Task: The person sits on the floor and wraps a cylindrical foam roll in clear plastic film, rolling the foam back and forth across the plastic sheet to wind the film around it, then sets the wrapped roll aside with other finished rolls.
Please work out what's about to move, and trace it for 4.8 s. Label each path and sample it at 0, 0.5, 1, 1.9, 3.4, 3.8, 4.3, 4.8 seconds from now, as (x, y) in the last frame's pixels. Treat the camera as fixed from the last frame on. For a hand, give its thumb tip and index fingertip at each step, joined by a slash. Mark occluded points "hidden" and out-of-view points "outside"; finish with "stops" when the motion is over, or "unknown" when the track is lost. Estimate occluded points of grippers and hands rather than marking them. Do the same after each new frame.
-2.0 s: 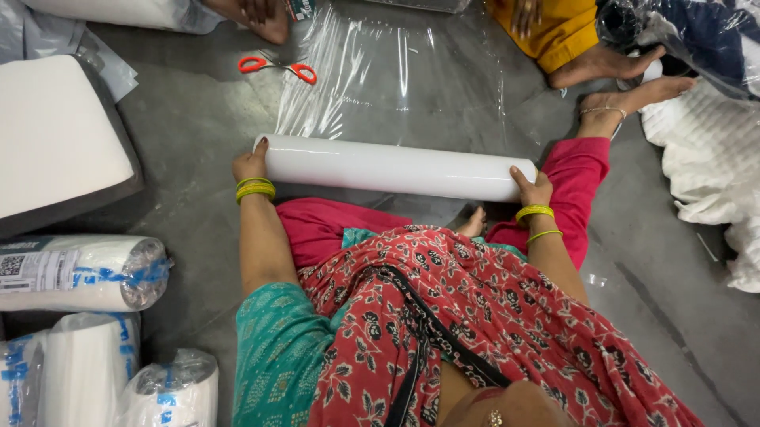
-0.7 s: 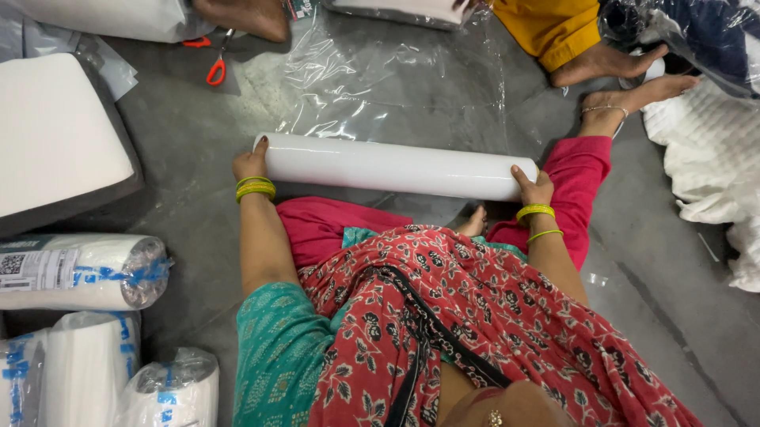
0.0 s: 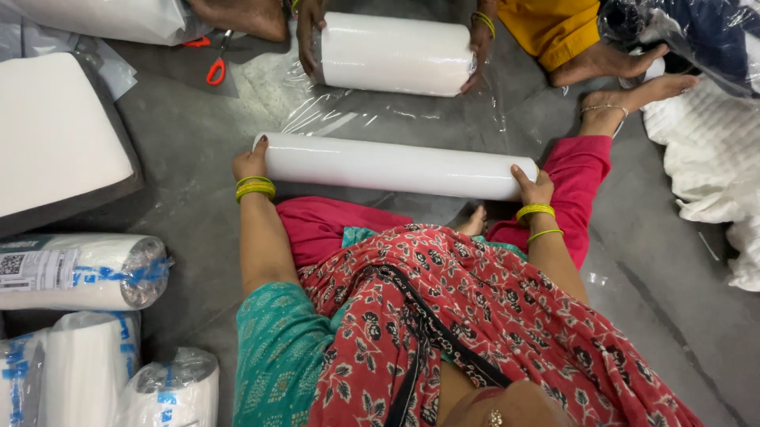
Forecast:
left hand: (266, 138)/(261, 160) (265, 137)/(263, 156) (265, 137)/(262, 156) (265, 138)/(262, 160) (265, 132)/(257, 151) (264, 126)/(257, 145) (257, 121)/(254, 140) (256, 117)/(254, 140)

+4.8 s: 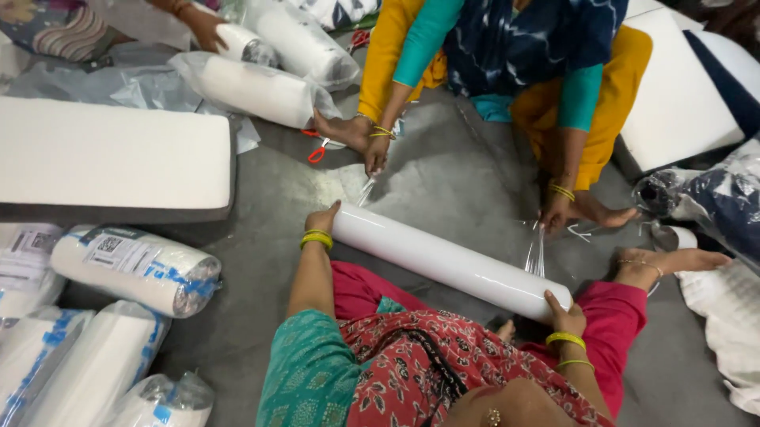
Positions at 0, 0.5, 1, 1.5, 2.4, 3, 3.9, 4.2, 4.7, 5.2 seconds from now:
white roll of clear plastic film: (449, 262) (462, 256) (458, 255) (447, 263) (457, 267) (463, 278) (462, 285) (468, 283) (461, 284) (445, 281)
white foam pillow with grey sides: (104, 160) (104, 160) (104, 160) (104, 160) (104, 160) (104, 160) (104, 160) (95, 177) (251, 115) (361, 138)
left hand: (340, 201)/(331, 218) (330, 191)/(331, 205) (322, 187)/(327, 213) (325, 194)/(325, 219) (346, 216)/(340, 229) (339, 237)/(332, 253) (217, 218)/(212, 252) (181, 206)/(193, 222) (204, 139)/(203, 126) unknown
right hand: (547, 291)/(561, 300) (581, 293)/(579, 302) (578, 292)/(574, 303) (556, 296)/(562, 310) (568, 303)/(582, 320) (602, 319)/(597, 337) (573, 309)/(588, 322) (578, 303)/(594, 320) (573, 309)/(593, 321) (558, 304)/(578, 313)

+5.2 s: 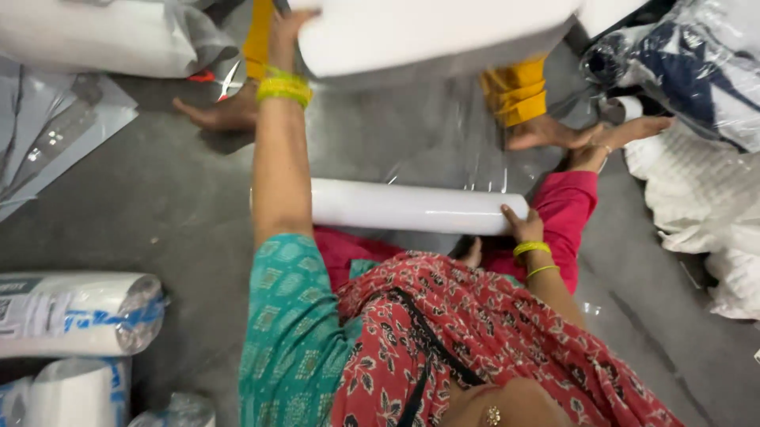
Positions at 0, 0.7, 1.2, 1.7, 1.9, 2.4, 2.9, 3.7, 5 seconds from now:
white foam pillow with grey sides: (234, 123) (409, 125) stops

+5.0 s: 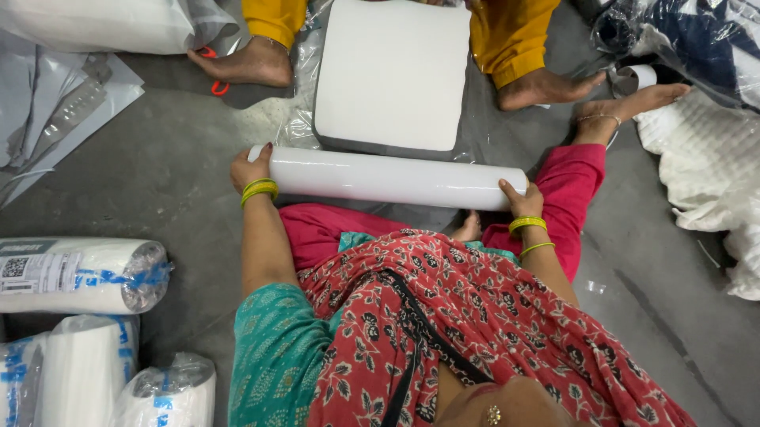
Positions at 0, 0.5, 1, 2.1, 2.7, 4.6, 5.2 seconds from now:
left hand: (269, 146)/(253, 151) (268, 146)/(254, 150) (269, 146)/(254, 149) (266, 142)/(251, 151) (246, 137)/(252, 158) unknown

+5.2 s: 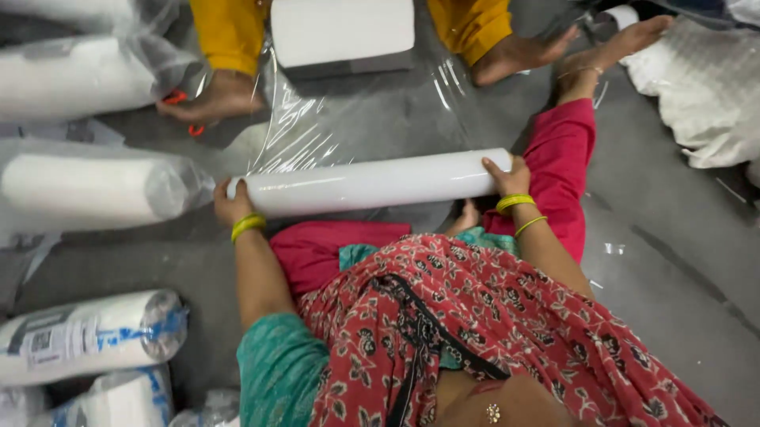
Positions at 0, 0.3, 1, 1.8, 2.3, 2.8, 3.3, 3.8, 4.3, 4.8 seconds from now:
white roll of clear plastic film: (372, 184) (374, 180) (375, 179) (375, 179) (375, 180) (377, 169) stops
left hand: (241, 181)/(227, 180) (243, 177)/(228, 174) (246, 174)/(232, 172) (246, 174)/(234, 174) (244, 176)/(234, 175) (249, 170)/(243, 180) (237, 173)/(244, 193) (256, 173)/(247, 189) (253, 169)/(246, 183) (253, 169)/(248, 180)
right hand: (484, 160)/(503, 159) (487, 157)/(505, 156) (490, 156)/(507, 155) (491, 155)/(508, 153) (491, 155)/(508, 155) (504, 150)/(510, 151) (515, 153)/(517, 164) (499, 154)/(514, 157) stops

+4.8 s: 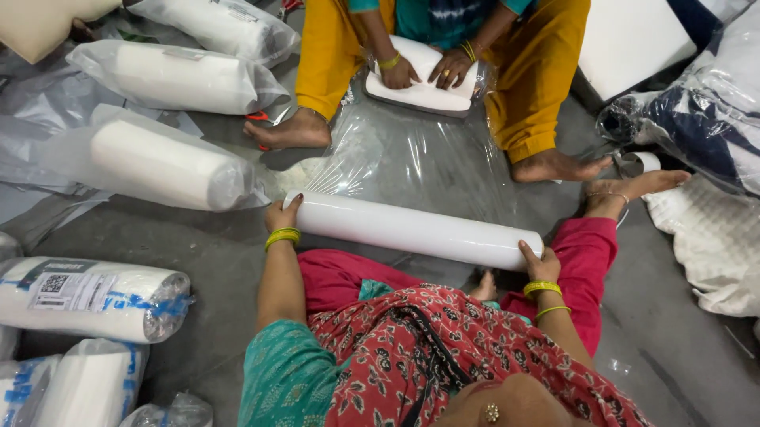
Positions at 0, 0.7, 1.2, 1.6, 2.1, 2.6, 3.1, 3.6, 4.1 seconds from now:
left hand: (302, 196)/(291, 205) (302, 197)/(292, 204) (302, 197)/(293, 205) (303, 197)/(293, 205) (303, 198)/(292, 204) (302, 196)/(291, 203) (285, 190)/(292, 206) (285, 186)/(291, 204) (297, 192)/(288, 204)
right hand: (522, 241)/(532, 247) (523, 240)/(533, 246) (523, 239)/(534, 245) (524, 240)/(534, 246) (525, 240)/(536, 247) (524, 239)/(535, 247) (534, 242)/(538, 244) (540, 244)/(542, 247) (526, 241)/(534, 246)

